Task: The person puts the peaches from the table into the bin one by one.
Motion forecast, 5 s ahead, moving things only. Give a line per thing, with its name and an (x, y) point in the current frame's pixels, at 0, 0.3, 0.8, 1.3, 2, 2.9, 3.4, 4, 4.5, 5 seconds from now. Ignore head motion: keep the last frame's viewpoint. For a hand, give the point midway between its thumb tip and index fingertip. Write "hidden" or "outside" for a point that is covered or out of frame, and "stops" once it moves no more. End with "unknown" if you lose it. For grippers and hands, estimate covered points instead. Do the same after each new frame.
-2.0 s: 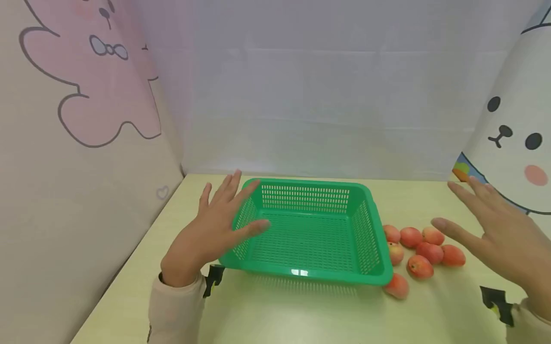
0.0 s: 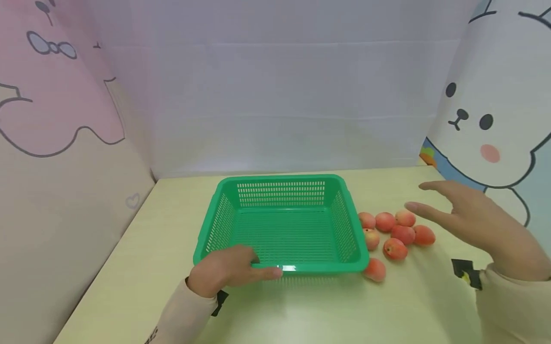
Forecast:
right hand: (415, 197) (411, 198) (415, 205) (420, 219) (419, 228) (416, 234) (417, 235) stops

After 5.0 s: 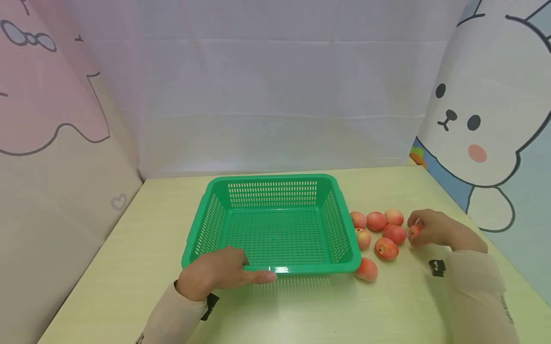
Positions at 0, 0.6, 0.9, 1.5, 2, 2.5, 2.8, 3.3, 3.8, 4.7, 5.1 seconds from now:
red-orange peach: (416, 231) (419, 226) (419, 223) (418, 216) (398, 216) (385, 222) (380, 224) (357, 234) (339, 239) (333, 233) (313, 225)
right hand: (411, 234) (414, 232) (414, 229) (411, 220) (388, 221) (374, 226) (367, 229) (346, 239) (333, 243) (327, 236) (311, 230)

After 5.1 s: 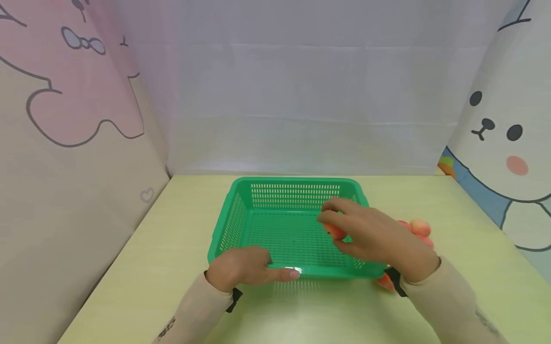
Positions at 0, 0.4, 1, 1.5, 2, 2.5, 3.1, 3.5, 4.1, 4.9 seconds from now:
red-orange peach: (335, 229) (298, 208) (270, 195) (256, 190) (254, 200) (255, 204) (257, 208) stops
right hand: (333, 234) (296, 214) (262, 199) (249, 192) (250, 204) (250, 207) (252, 213) stops

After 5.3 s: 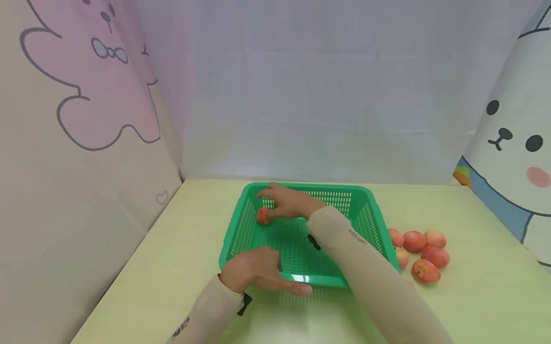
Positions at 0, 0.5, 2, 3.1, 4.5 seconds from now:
right hand: (259, 208) (284, 196) (434, 195) (427, 219) (428, 235)

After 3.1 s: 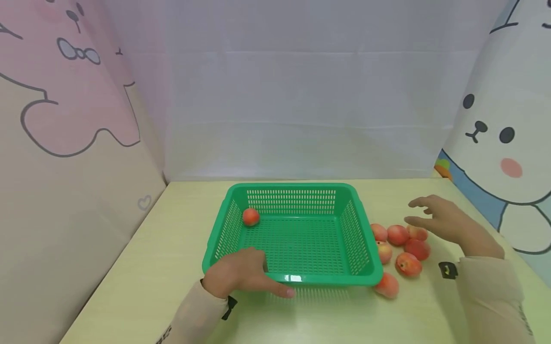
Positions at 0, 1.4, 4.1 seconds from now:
right hand: (409, 214) (409, 229) (412, 232)

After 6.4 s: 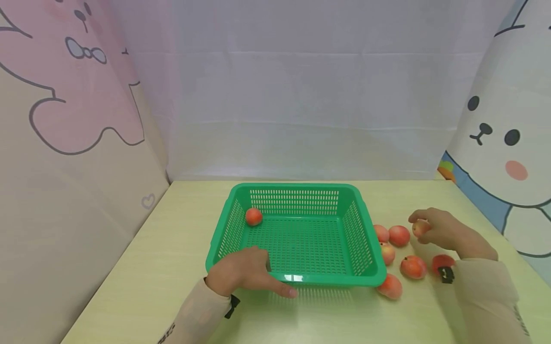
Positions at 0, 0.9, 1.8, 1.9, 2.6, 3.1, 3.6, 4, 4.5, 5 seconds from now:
yellow-pink peach: (422, 227) (420, 220) (417, 217) (417, 217) (415, 215) (413, 214) (413, 214) (410, 213) (393, 218) (383, 223)
right hand: (417, 231) (414, 225) (411, 221) (410, 221) (405, 218) (402, 217) (401, 217) (399, 218) (384, 223) (373, 230)

